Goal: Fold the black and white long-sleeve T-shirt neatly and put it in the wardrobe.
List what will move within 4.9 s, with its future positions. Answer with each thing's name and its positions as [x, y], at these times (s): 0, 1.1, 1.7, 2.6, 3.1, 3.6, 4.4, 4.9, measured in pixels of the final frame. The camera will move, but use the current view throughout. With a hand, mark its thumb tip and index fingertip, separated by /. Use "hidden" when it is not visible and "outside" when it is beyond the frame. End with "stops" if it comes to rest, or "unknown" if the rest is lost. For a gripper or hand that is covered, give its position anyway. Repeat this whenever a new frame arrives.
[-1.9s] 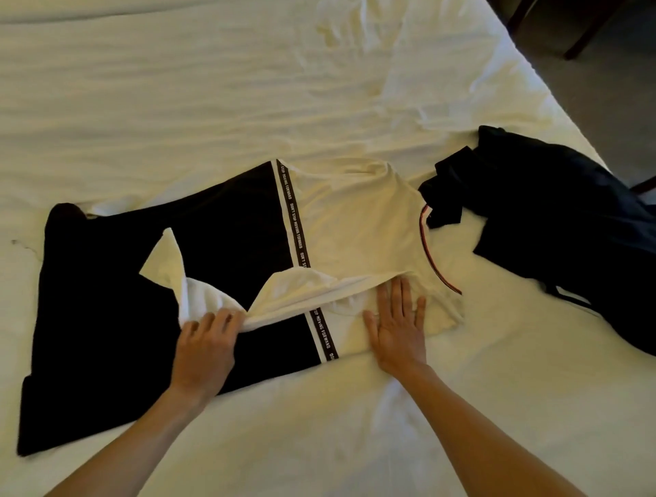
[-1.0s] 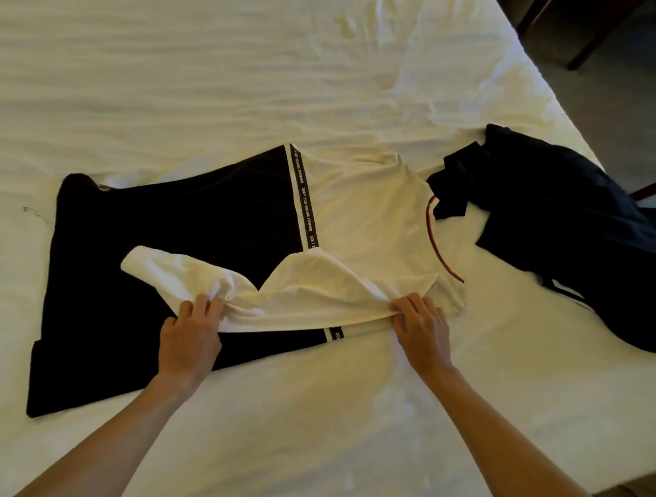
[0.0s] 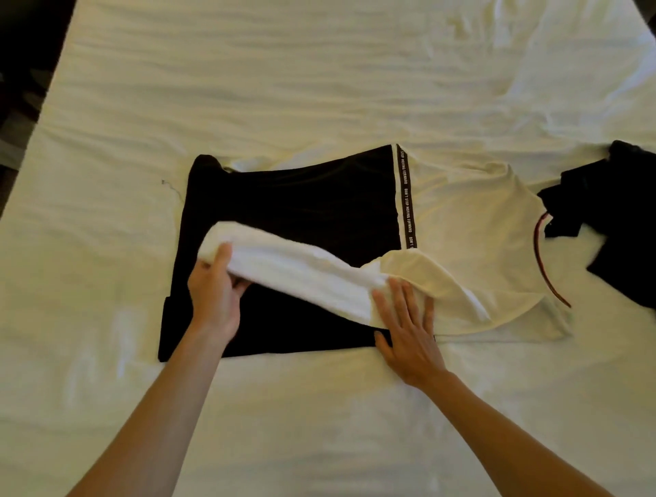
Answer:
left hand: [232, 249]/[230, 242] [208, 279]/[210, 284] [228, 300]/[203, 296] [232, 310]/[215, 286] [211, 278]/[198, 262] [247, 177]/[257, 174] [210, 215]/[212, 197] [176, 276]/[190, 252]
right hand: [379, 331]/[380, 289] [371, 297]/[375, 266] [399, 311]/[423, 273] [407, 320]/[415, 286] [387, 277]/[392, 250] [342, 156]/[326, 151] [366, 194]/[375, 195] [386, 244]/[384, 238]

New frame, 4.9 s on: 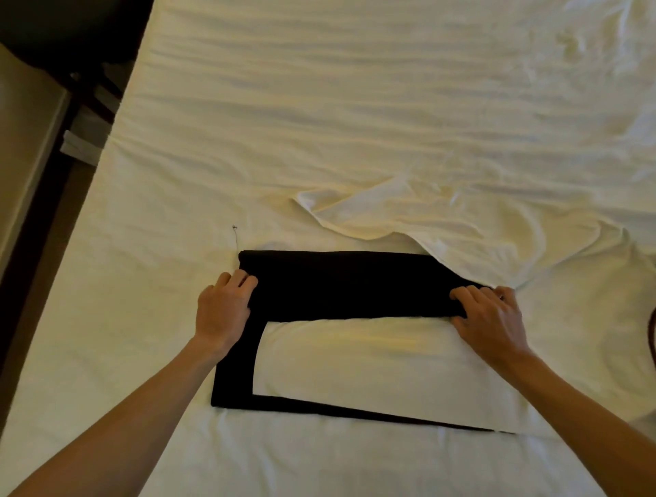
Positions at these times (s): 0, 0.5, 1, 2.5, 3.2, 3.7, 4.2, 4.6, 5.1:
black and white long-sleeve T-shirt: [436, 328] [441, 328] [436, 319] [425, 333] [437, 332] [427, 341] [432, 346] [430, 343] [435, 345]
left hand: [233, 315]/[248, 291] [277, 305]/[259, 270] [446, 208]/[464, 180] [525, 332]/[502, 288] [525, 354]/[486, 281] [408, 353]/[416, 327] [413, 345]/[407, 332] [354, 335]/[360, 322] [281, 315]/[260, 316]
right hand: [464, 309]/[460, 299] [451, 317]/[452, 302] [590, 248]/[579, 214] [640, 284]/[645, 308] [575, 307]/[584, 281] [546, 384]/[532, 337] [573, 352]/[561, 347] [465, 365]/[464, 318] [470, 339]/[458, 331]

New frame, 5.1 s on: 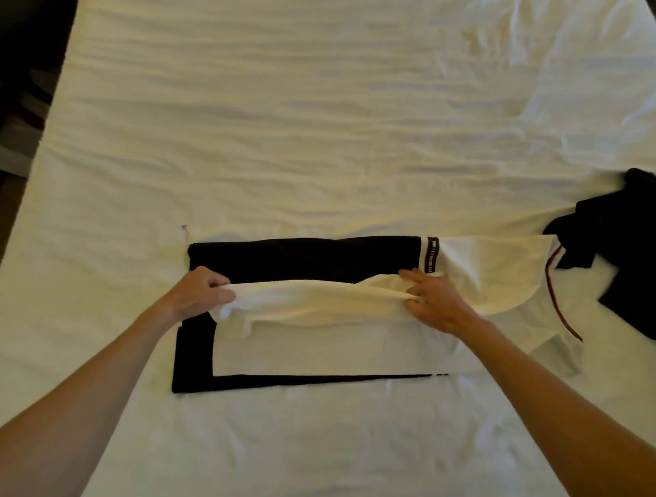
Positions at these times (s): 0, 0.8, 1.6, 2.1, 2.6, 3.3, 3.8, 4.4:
black and white long-sleeve T-shirt: [374, 307] [373, 312] [416, 312] [421, 315] [417, 311] [406, 331] [418, 320] [416, 311]
left hand: [230, 296]/[210, 298] [213, 257]/[193, 254] [333, 246]/[325, 242] [316, 239]/[325, 235] [278, 273]/[303, 263] [351, 240]/[341, 239] [444, 247]/[440, 243] [424, 238]/[408, 243]
right hand: [406, 300]/[398, 295] [202, 374]/[214, 316] [350, 351]/[349, 354] [334, 369]/[345, 361] [291, 357]/[296, 359] [401, 377]/[413, 380] [478, 361]/[473, 356] [433, 360]/[427, 357]

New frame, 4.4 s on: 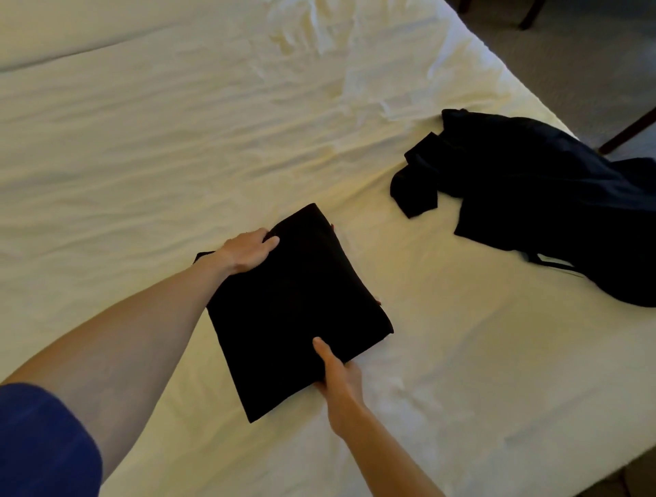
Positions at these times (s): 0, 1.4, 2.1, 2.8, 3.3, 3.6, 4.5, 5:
black and white long-sleeve T-shirt: [292, 307] [287, 391] [289, 383] [306, 396] [344, 356] [356, 323] [264, 395] [264, 392]
left hand: [277, 234]/[271, 244] [197, 404]/[189, 395] [247, 399]/[230, 367] [331, 328]/[363, 306] [345, 261]/[353, 269] [250, 280]/[252, 283] [180, 405]/[177, 418] [197, 469]/[221, 482]
right hand: [314, 350]/[318, 347] [304, 398]/[308, 353] [334, 371]/[348, 330] [355, 395]/[368, 391] [398, 362]/[412, 374] [336, 440]/[371, 444] [294, 344]/[320, 359] [334, 400]/[345, 408]

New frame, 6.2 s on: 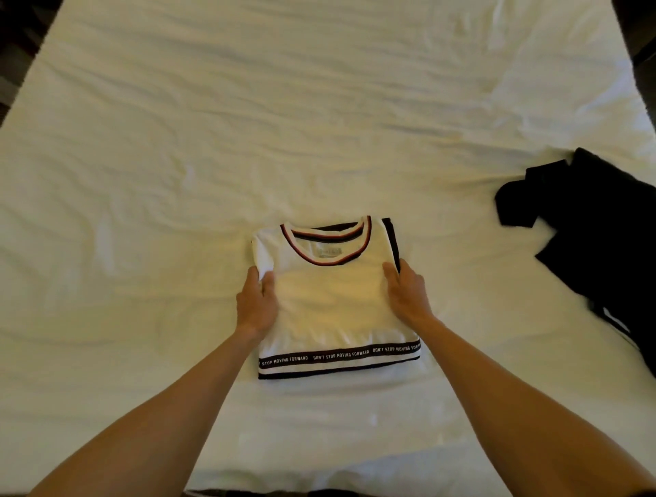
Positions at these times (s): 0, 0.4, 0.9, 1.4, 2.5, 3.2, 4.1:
black and white long-sleeve T-shirt: [333, 299] [295, 156] hidden hidden hidden hidden hidden
left hand: [268, 272]/[267, 285] [162, 88]/[165, 131] unknown
right hand: [387, 263]/[384, 268] [435, 95]/[411, 124] unknown

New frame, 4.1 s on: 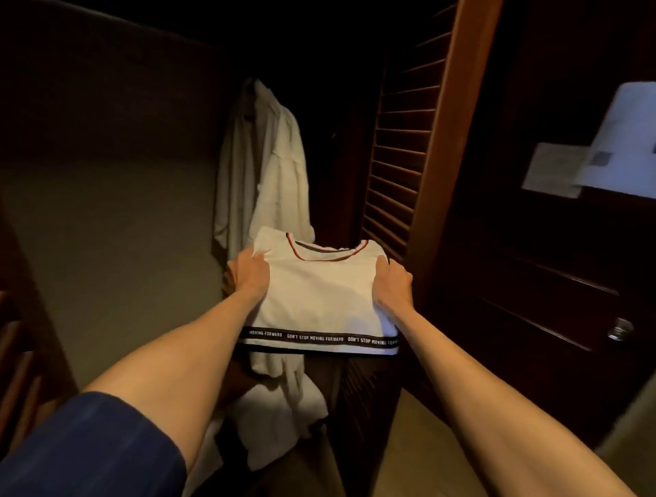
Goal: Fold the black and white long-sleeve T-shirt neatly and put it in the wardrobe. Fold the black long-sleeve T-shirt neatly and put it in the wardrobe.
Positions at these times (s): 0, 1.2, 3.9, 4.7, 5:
black and white long-sleeve T-shirt: [321, 294] [167, 379] [153, 387] stops
left hand: [255, 256]/[261, 260] [114, 388]/[108, 396] [134, 298]/[126, 310] [136, 182]/[111, 187] [101, 171]/[68, 172]
right hand: [384, 260]/[376, 278] [192, 343]/[194, 349] [169, 291]/[170, 295] [169, 183]/[174, 191] [136, 177]/[129, 184]

